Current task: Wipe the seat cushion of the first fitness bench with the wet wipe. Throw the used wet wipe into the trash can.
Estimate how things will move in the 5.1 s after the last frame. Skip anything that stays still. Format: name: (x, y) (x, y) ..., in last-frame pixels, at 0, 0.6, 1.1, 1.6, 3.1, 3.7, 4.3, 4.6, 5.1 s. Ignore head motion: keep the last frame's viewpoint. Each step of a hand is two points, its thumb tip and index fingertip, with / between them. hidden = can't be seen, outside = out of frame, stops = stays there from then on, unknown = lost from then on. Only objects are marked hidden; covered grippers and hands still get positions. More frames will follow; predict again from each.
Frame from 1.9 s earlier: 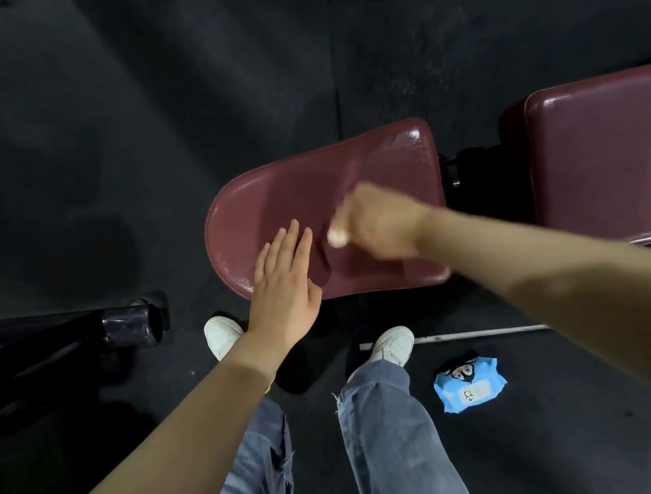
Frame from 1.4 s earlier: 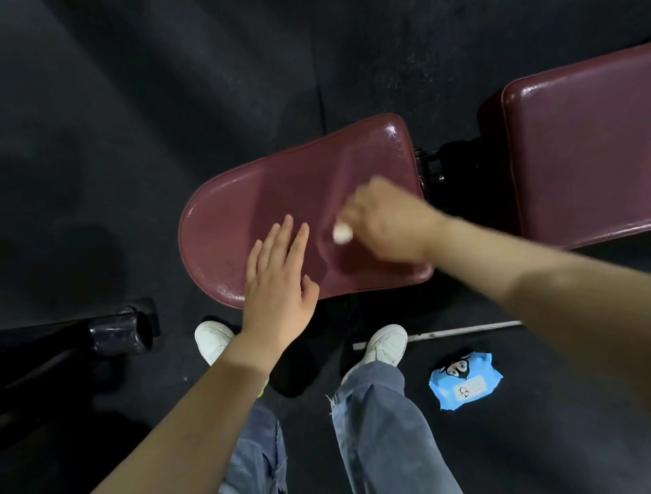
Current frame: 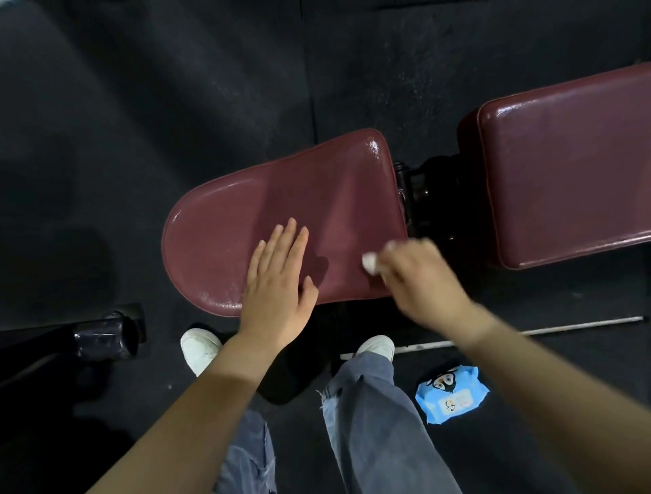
crumpled white wet wipe: (370, 263) (371, 123) (405, 266) (384, 343) (539, 423) (464, 374) (496, 415) outside hidden
blue wet wipe package: (452, 394) (452, 394) (452, 394) (452, 394) (452, 394) (453, 390) (476, 429) outside outside
left hand: (306, 276)/(301, 227) (301, 283)/(297, 234) (302, 288)/(304, 241) (307, 331)/(317, 283) (539, 428)/(555, 403) (463, 375)/(468, 368) (495, 415)/(500, 408) outside unknown
right hand: (384, 267)/(382, 268) (383, 126)/(383, 125) (408, 273)/(404, 276) (390, 345)/(386, 347) (555, 462)/(553, 450) (454, 394)/(464, 409) (487, 436)/(495, 453) outside outside

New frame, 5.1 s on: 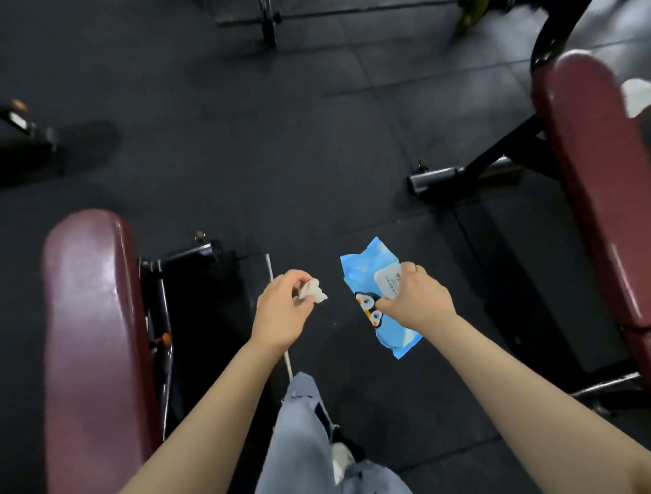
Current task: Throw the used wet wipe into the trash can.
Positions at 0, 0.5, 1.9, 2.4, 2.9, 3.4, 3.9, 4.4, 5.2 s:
crumpled white wet wipe: (311, 291) (281, 156) outside outside outside outside outside outside outside
blue wet wipe package: (380, 295) (387, 179) outside outside outside outside outside outside outside
left hand: (309, 296)/(314, 286) (278, 118)/(284, 110) outside outside outside outside outside outside outside
right hand: (379, 297)/(403, 274) (382, 155)/(406, 144) outside outside outside outside outside outside outside

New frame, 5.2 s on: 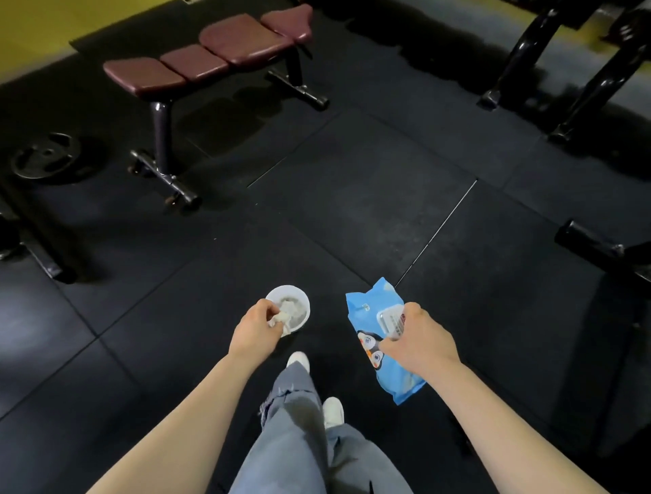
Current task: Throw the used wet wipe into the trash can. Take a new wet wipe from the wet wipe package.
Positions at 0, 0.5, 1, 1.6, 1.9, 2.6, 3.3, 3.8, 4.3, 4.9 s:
crumpled white wet wipe: (284, 318) (285, 293) (304, 296) (304, 296) hidden hidden hidden hidden hidden hidden
blue wet wipe package: (384, 337) (379, 278) (418, 266) (452, 273) (449, 267) (448, 272) (460, 296) (487, 301) (456, 281) (451, 280)
left hand: (278, 321)/(277, 315) (285, 283)/(286, 271) (385, 258)/(382, 263) (442, 240)/(435, 250) (434, 231)/(427, 239) (438, 228)/(423, 247) (458, 251)/(445, 263) (498, 263)/(466, 248) (460, 258)/(425, 235) (462, 259)/(428, 231)
right hand: (381, 339)/(404, 319) (376, 279)/(399, 265) (420, 263)/(442, 251) (468, 267)/(471, 250) (517, 246)/(501, 240) (472, 281)/(473, 273) (485, 287)/(485, 287) (498, 252)/(496, 256) (478, 277)/(484, 278) (467, 286)/(468, 286)

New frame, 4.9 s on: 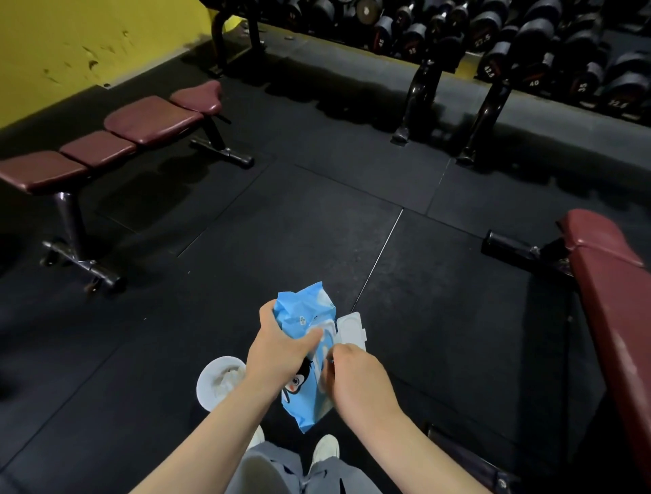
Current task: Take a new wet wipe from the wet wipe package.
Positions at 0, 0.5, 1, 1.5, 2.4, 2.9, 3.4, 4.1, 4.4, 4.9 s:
blue wet wipe package: (309, 354) (315, 361) (323, 360) (330, 366) (294, 365) (305, 361) (311, 364) (320, 349) (309, 337) (303, 339)
white wet wipe sheet: hidden hidden hidden (341, 355) (393, 295) (356, 360) (359, 366) (346, 362) (351, 362) (313, 307)
left hand: (317, 329)/(284, 305) (325, 333)/(290, 309) (327, 328)/(295, 307) (324, 333)/(304, 318) (280, 338)/(272, 335) (291, 328)/(294, 319) (297, 331)/(296, 325) (308, 331)/(307, 329) (311, 339)/(285, 316) (298, 325)/(281, 311)
right hand: (324, 359)/(329, 356) (333, 356)/(339, 362) (334, 355)/(342, 362) (346, 350)/(350, 366) (407, 302)/(404, 313) (359, 318)/(352, 327) (349, 322)/(342, 324) (344, 319)/(334, 309) (353, 321)/(343, 311) (307, 328)/(307, 316)

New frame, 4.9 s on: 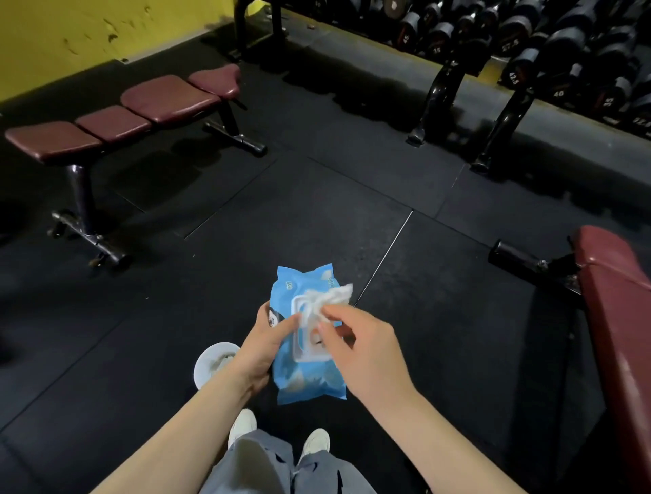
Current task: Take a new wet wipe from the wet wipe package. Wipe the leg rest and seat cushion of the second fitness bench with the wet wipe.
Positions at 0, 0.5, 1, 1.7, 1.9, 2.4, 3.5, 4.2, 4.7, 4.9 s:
blue wet wipe package: (308, 333) (315, 341) (326, 287) (346, 299) (346, 299) (346, 299) hidden hidden hidden hidden
white wet wipe sheet: (328, 303) (353, 314) (393, 327) (428, 337) (452, 327) (545, 304) outside outside outside outside
left hand: (308, 319)/(291, 303) (317, 331)/(299, 306) (329, 269)/(289, 251) (394, 316)/(394, 323) (442, 312)/(443, 320) (545, 295)/(539, 296) outside outside outside outside
right hand: (321, 324)/(320, 311) (357, 315)/(354, 321) (401, 321)/(395, 323) (438, 336)/(430, 332) (458, 332)/(454, 324) (546, 301)/(539, 314) outside outside outside outside

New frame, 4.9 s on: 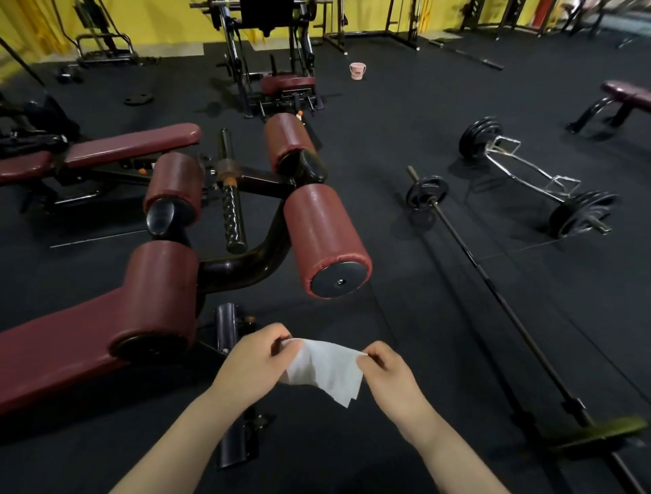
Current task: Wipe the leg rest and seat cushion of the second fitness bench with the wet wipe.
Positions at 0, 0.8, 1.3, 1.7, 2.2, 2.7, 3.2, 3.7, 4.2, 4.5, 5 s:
white wet wipe sheet: (325, 369) (372, 328) (397, 256) (302, 168) (316, 224) (353, 252) (364, 259) (341, 265) (337, 250) (319, 191) (323, 195)
left hand: (298, 341)/(290, 354) (293, 270)/(283, 249) (306, 252)/(305, 227) (289, 239)/(290, 206) (293, 236)/(300, 206) (301, 233)/(309, 211) (312, 230)/(318, 208) (294, 242)/(301, 221) (278, 260)/(283, 247) (296, 243)/(303, 222) (295, 238)/(297, 222)
right hand: (361, 358)/(361, 368) (384, 332)/(371, 322) (408, 260)/(395, 248) (309, 168)/(304, 175) (335, 224)/(313, 226) (372, 254)/(349, 244) (384, 256)/(358, 251) (358, 249)/(331, 252) (354, 237)/(328, 237) (337, 184)/(311, 184) (342, 194)/(317, 186)

